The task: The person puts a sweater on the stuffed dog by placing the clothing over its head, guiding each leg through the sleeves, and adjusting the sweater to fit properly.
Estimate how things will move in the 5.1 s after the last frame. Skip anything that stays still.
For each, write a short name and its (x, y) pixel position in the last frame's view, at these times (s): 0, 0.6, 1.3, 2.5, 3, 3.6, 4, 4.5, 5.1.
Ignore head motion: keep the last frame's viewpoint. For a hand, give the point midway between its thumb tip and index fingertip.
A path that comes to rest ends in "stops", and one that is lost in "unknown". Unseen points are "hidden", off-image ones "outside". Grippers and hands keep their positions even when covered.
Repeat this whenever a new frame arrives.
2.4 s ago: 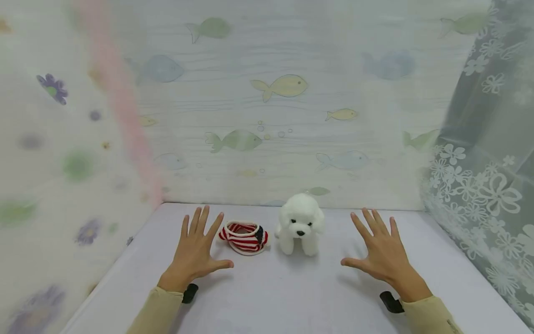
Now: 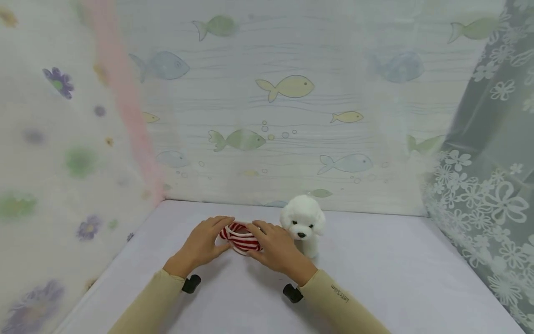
red and white striped sweater: (240, 238) (243, 240) (242, 245) (261, 214) (290, 195) (306, 199) (305, 208) (304, 213) (298, 214)
left hand: (231, 232) (233, 235) (231, 239) (245, 205) (274, 188) (294, 190) (292, 200) (292, 221) (285, 220)
right hand: (244, 238) (246, 235) (246, 238) (267, 203) (299, 186) (315, 192) (309, 203) (307, 216) (299, 221)

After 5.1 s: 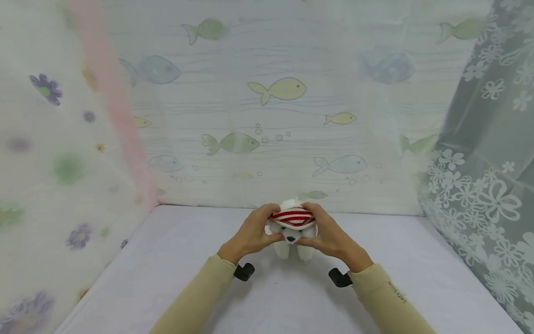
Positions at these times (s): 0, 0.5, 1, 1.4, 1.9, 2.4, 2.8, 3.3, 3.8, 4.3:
red and white striped sweater: (293, 218) (285, 226) (291, 228) (291, 233) (289, 236) (286, 235) (287, 242) stops
left hand: (280, 225) (274, 232) (279, 232) (279, 235) (276, 233) (279, 235) (275, 241) (275, 226) (277, 227) (280, 224)
right hand: (295, 225) (289, 230) (293, 231) (297, 235) (294, 235) (288, 237) (290, 243) (295, 228) (294, 228) (298, 222)

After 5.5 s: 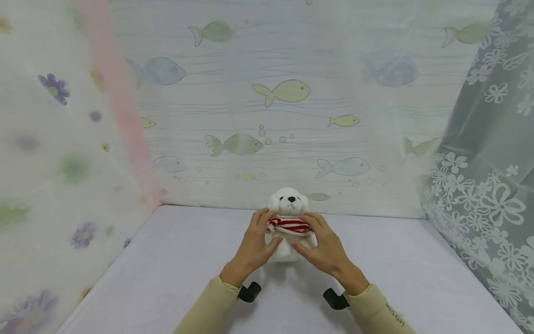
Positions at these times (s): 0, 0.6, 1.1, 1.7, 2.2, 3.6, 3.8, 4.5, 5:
red and white striped sweater: (290, 225) (290, 220) (293, 222) (291, 226) (293, 223) (286, 240) stops
white stuffed dog: (288, 229) (286, 228) (289, 228) (289, 230) (292, 230) (293, 245) (290, 255) (289, 264) (289, 265)
left hand: (277, 225) (274, 224) (277, 225) (278, 230) (277, 226) (281, 232) (282, 231) (285, 234) (280, 230)
right hand: (293, 230) (286, 241) (283, 248) (285, 244) (288, 239) (289, 243) (288, 244) (291, 241) (292, 237)

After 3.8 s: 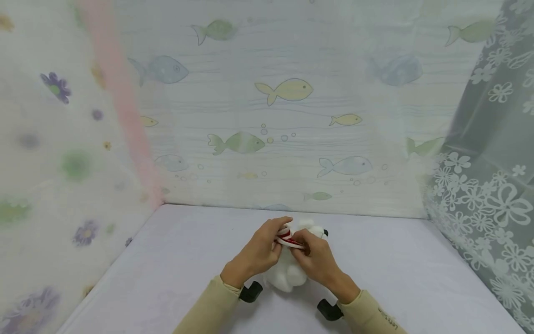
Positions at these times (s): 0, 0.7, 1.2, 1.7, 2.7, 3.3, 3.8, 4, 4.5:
red and white striped sweater: (288, 238) (291, 240) (290, 237) (299, 253) (300, 255) (301, 263) (300, 262) (300, 262) (289, 248)
white stuffed dog: (292, 254) (291, 263) (291, 264) (293, 268) (295, 270) (296, 271) (296, 268) (295, 267) (289, 259)
left hand: (284, 231) (287, 234) (282, 229) (287, 243) (285, 245) (290, 248) (287, 247) (289, 244) (282, 230)

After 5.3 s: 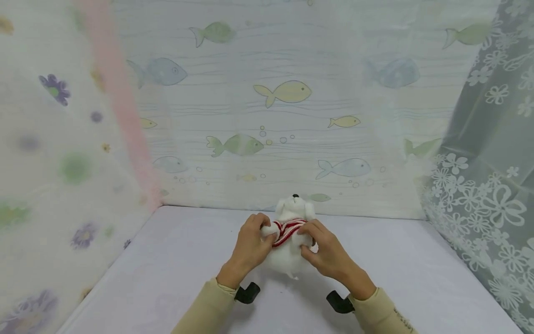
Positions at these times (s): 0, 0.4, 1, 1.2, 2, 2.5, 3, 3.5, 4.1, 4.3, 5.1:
red and white striped sweater: (288, 231) (291, 231) (289, 223) (290, 224) (295, 227) (293, 230) (298, 234) (295, 243) (294, 241) (293, 243) (291, 246)
white stuffed dog: (290, 238) (290, 237) (287, 230) (288, 229) (291, 229) (294, 232) (298, 240) (295, 255) (292, 254) stops
left hand: (271, 232) (271, 240) (287, 243) (288, 246) (287, 249) (283, 246) (289, 244) (292, 240) (288, 236) (284, 237) (289, 245)
right hand: (298, 242) (298, 240) (296, 240) (300, 230) (297, 231) (292, 235) (292, 233) (295, 236) (295, 232) (293, 235) (295, 241)

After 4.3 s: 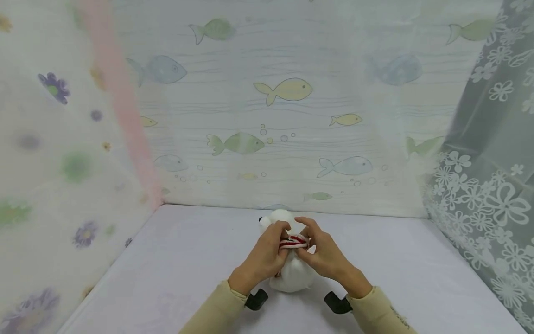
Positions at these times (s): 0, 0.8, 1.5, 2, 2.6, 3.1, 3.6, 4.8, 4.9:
red and white striped sweater: (295, 242) (292, 245) (297, 248) (291, 244) (290, 237) (290, 244) (298, 254) (295, 248) (295, 248)
white stuffed dog: (293, 254) (292, 257) (294, 260) (295, 257) (289, 232) (287, 232) (296, 237) stops
left hand: (285, 236) (290, 244) (291, 246) (292, 244) (289, 238) (277, 230) (283, 243) (281, 236) (282, 237)
right hand: (294, 234) (296, 239) (300, 242) (300, 238) (298, 237) (310, 244) (306, 241) (305, 234) (304, 235)

